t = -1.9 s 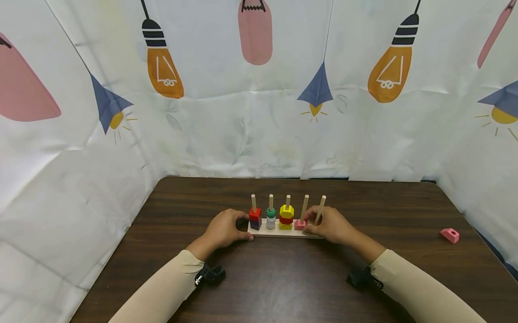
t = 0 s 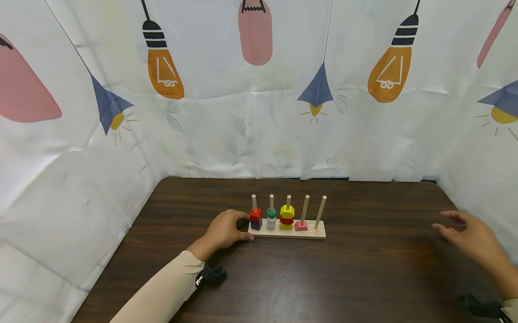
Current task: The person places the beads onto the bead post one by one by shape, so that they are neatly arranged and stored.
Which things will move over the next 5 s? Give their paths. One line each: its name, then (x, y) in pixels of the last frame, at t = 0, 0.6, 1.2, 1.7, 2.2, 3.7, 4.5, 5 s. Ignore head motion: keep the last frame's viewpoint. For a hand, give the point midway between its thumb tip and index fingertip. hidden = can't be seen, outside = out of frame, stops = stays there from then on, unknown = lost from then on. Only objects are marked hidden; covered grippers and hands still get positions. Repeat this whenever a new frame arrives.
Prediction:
pink trapezoid bead: (450, 234) (450, 234) (435, 229) (398, 213) (380, 204) (333, 190) (316, 192) (308, 194)
right hand: (436, 222) (449, 233) (436, 229) (397, 214) (376, 205) (327, 193) (309, 195) (301, 198)

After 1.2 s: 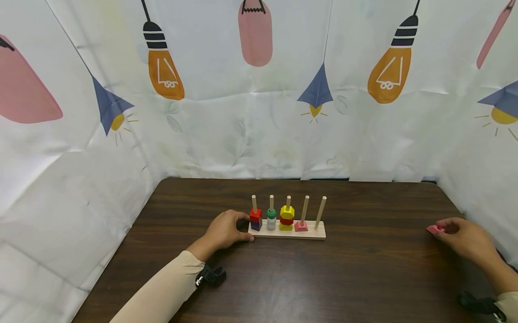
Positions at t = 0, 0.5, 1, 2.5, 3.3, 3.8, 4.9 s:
pink trapezoid bead: (435, 230) (398, 213) (379, 204) (333, 190) (315, 192) (307, 194) (301, 218)
right hand: (436, 230) (397, 215) (376, 206) (327, 194) (309, 196) (301, 199) (299, 221)

